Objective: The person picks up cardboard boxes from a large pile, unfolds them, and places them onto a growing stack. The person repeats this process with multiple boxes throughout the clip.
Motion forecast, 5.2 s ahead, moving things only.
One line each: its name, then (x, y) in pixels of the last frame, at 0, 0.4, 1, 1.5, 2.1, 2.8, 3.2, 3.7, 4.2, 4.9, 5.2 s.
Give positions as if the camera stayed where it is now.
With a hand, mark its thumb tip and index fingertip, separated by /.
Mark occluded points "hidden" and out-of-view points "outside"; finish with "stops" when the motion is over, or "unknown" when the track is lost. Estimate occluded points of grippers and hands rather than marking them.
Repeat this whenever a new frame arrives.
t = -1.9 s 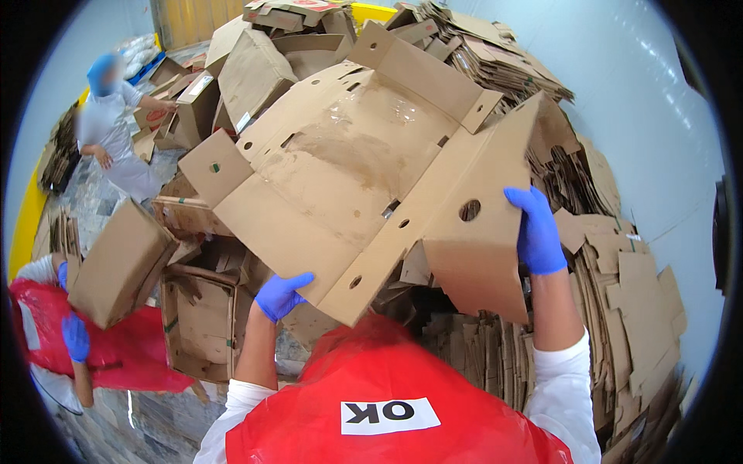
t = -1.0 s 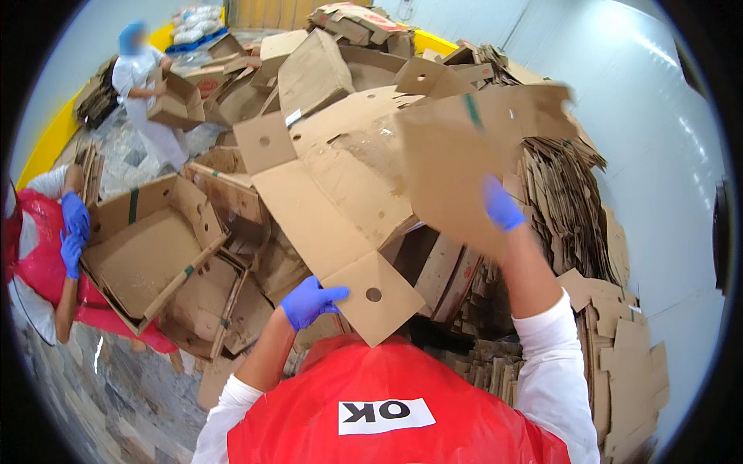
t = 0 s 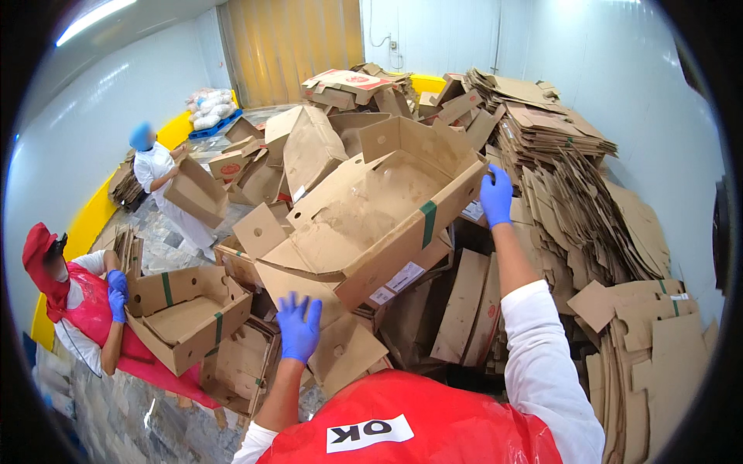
flattened brown cardboard box: (296, 249) (296, 249) (296, 249) (296, 249) (296, 249) (296, 249) (296, 249) (279, 239) (239, 248) (233, 251) (233, 257)
cardboard box with green tape: (383, 209) (391, 202) (377, 200) (395, 199) (401, 209) (412, 224) (397, 237) (393, 245) (375, 256) (371, 250) (379, 249)
left hand: (315, 304)/(297, 295) (325, 261)/(342, 270) (301, 277)/(299, 277) (297, 264)/(290, 260) (310, 271)/(309, 273) (385, 329)/(372, 322) (360, 354)/(348, 354) (274, 311)/(276, 304) (326, 328)/(340, 324) (252, 271)/(277, 261) (275, 256)/(295, 255)
right hand: (485, 175)/(489, 166) (477, 157)/(475, 162) (501, 147)/(486, 164) (492, 146)/(491, 153) (521, 174)/(518, 172) (458, 256)/(442, 251) (440, 280)/(439, 273) (449, 280)/(448, 273) (445, 319)/(448, 310) (472, 311)/(474, 301) (486, 313)/(486, 305)

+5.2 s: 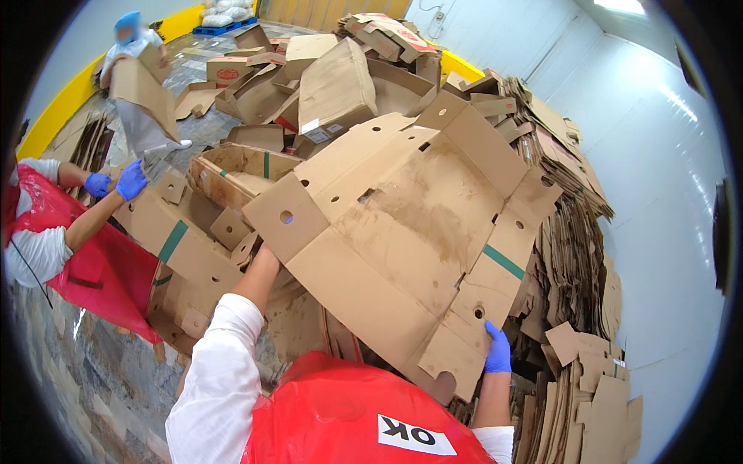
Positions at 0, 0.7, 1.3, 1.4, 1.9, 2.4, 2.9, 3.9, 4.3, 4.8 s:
flattened brown cardboard box: (288, 218) (299, 226) (346, 256) (348, 261) (338, 252) (333, 258) (335, 265) hidden hidden hidden
cardboard box with green tape: (412, 232) (415, 229) (435, 231) (433, 231) (437, 239) (428, 235) (424, 237) (442, 227) (443, 235) (430, 237)
left hand: (287, 200)/(307, 204) (294, 153)/(294, 158) (357, 206)/(384, 190) (362, 215)/(390, 195) (365, 185)/(368, 153) (247, 184)/(256, 179) (232, 187)/(248, 183) (440, 131)/(428, 103) (454, 148)/(429, 125) (363, 145)/(345, 124)
right hand: (488, 324)/(485, 314) (497, 329)/(497, 317) (489, 317)/(490, 305) (488, 318)/(490, 306) (485, 325)/(487, 313) (487, 328)/(486, 319) (493, 330)/(490, 321) (484, 339)/(485, 329) (472, 347)/(471, 338) (480, 345)/(480, 337)

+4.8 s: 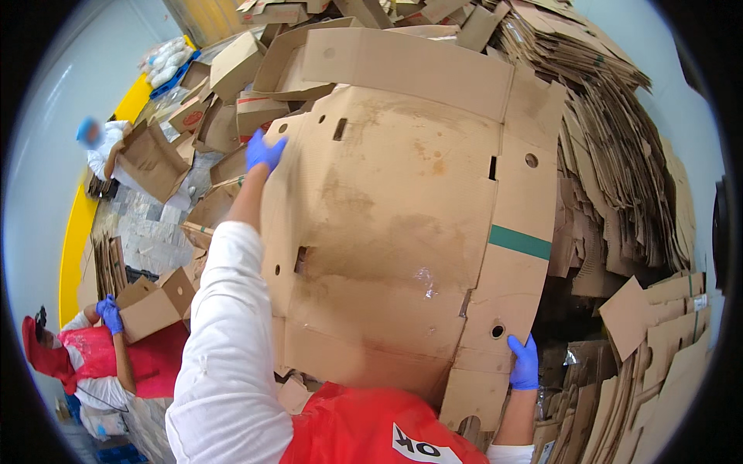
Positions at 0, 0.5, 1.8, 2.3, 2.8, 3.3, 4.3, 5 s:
cardboard box with green tape: (401, 220) (386, 238) (387, 234) (399, 237) (379, 262) (385, 254) (385, 248) (376, 267)
left hand: (286, 142)/(260, 131) (249, 229)/(238, 233) (265, 223)/(254, 206) (213, 240)/(223, 248) (261, 291)/(273, 291) (281, 295)/(300, 293) (279, 262)/(289, 264) (237, 270)/(242, 251)
right hand: (510, 340)/(515, 321) (519, 332)/(521, 315) (518, 327)/(518, 310) (524, 327)/(524, 311) (530, 328)/(529, 313) (522, 324)/(520, 312) (533, 328)/(532, 313) (537, 333)/(537, 317)

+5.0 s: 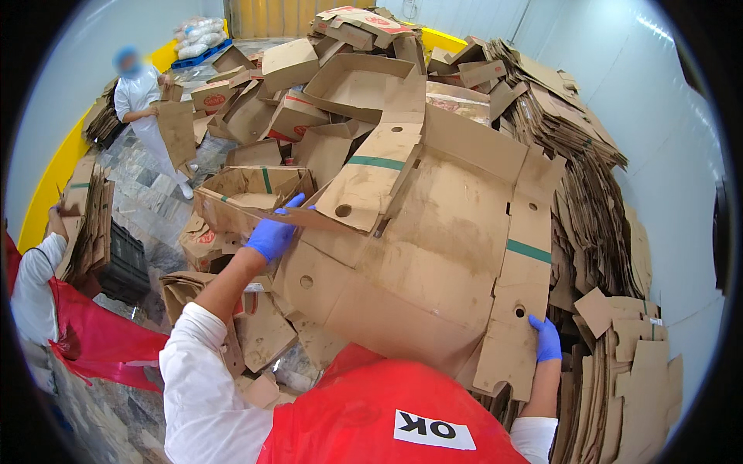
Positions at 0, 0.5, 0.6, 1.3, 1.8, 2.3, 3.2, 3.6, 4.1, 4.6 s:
cardboard box with green tape: (430, 244) (439, 240) (440, 234) (551, 248) (674, 318) (650, 388) (636, 402) (626, 418) (636, 403) (631, 399)
left hand: (298, 225)/(311, 209) (319, 209)/(321, 214) (324, 216)/(324, 218) (441, 78)/(442, 77) (706, 146)/(695, 139) (671, 307)/(666, 290) (647, 316)/(637, 312) (629, 331)/(626, 309) (629, 339)/(623, 313) (624, 334)/(624, 307)
right hand: (531, 317)/(529, 309) (524, 318)/(522, 311) (523, 319)/(523, 311) (609, 371)/(611, 359) unknown

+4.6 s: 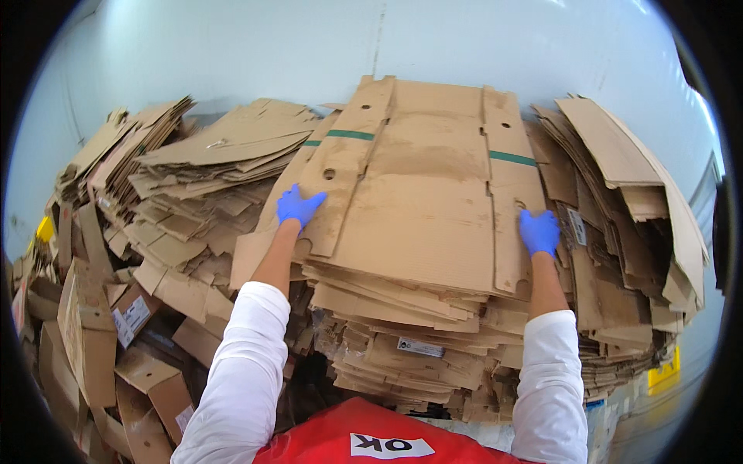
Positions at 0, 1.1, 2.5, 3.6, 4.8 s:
cardboard box with green tape: (424, 186) (428, 202) (425, 184) (429, 202) (440, 189)
left hand: (323, 197)/(293, 186) (311, 200)/(281, 199) (284, 411)/(282, 408) (313, 371)/(310, 360) (300, 191)/(282, 194)
right hand: (525, 211)/(549, 216) (550, 207)/(569, 211) (466, 183)/(475, 181) (438, 421)/(437, 423) (444, 447)/(444, 446)

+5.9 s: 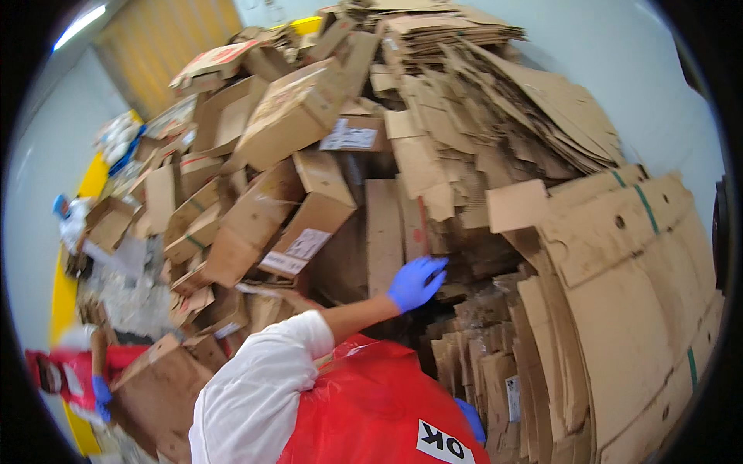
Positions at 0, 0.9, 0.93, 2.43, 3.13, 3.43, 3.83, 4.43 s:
cardboard box with white shipping labels: (309, 220) (309, 220) (309, 220) (309, 220) (309, 220) (314, 206) (300, 205) (117, 190)
open cardboard box with clear tape: (252, 224) (252, 224) (252, 224) (235, 228) (224, 217) (198, 233) stops
left hand: (442, 278)/(443, 264) (294, 380)/(289, 379) (293, 380)/(288, 378) (249, 257)/(265, 264) (233, 235)/(255, 233) (303, 218)/(290, 208) (282, 189)/(278, 200) unknown
right hand: (452, 403)/(445, 402) (428, 375)/(433, 379) (430, 376)/(435, 379) (420, 299)/(422, 306) (432, 340)/(431, 344) (434, 382)/(437, 377) (432, 383)/(434, 382) (421, 317)/(424, 321)

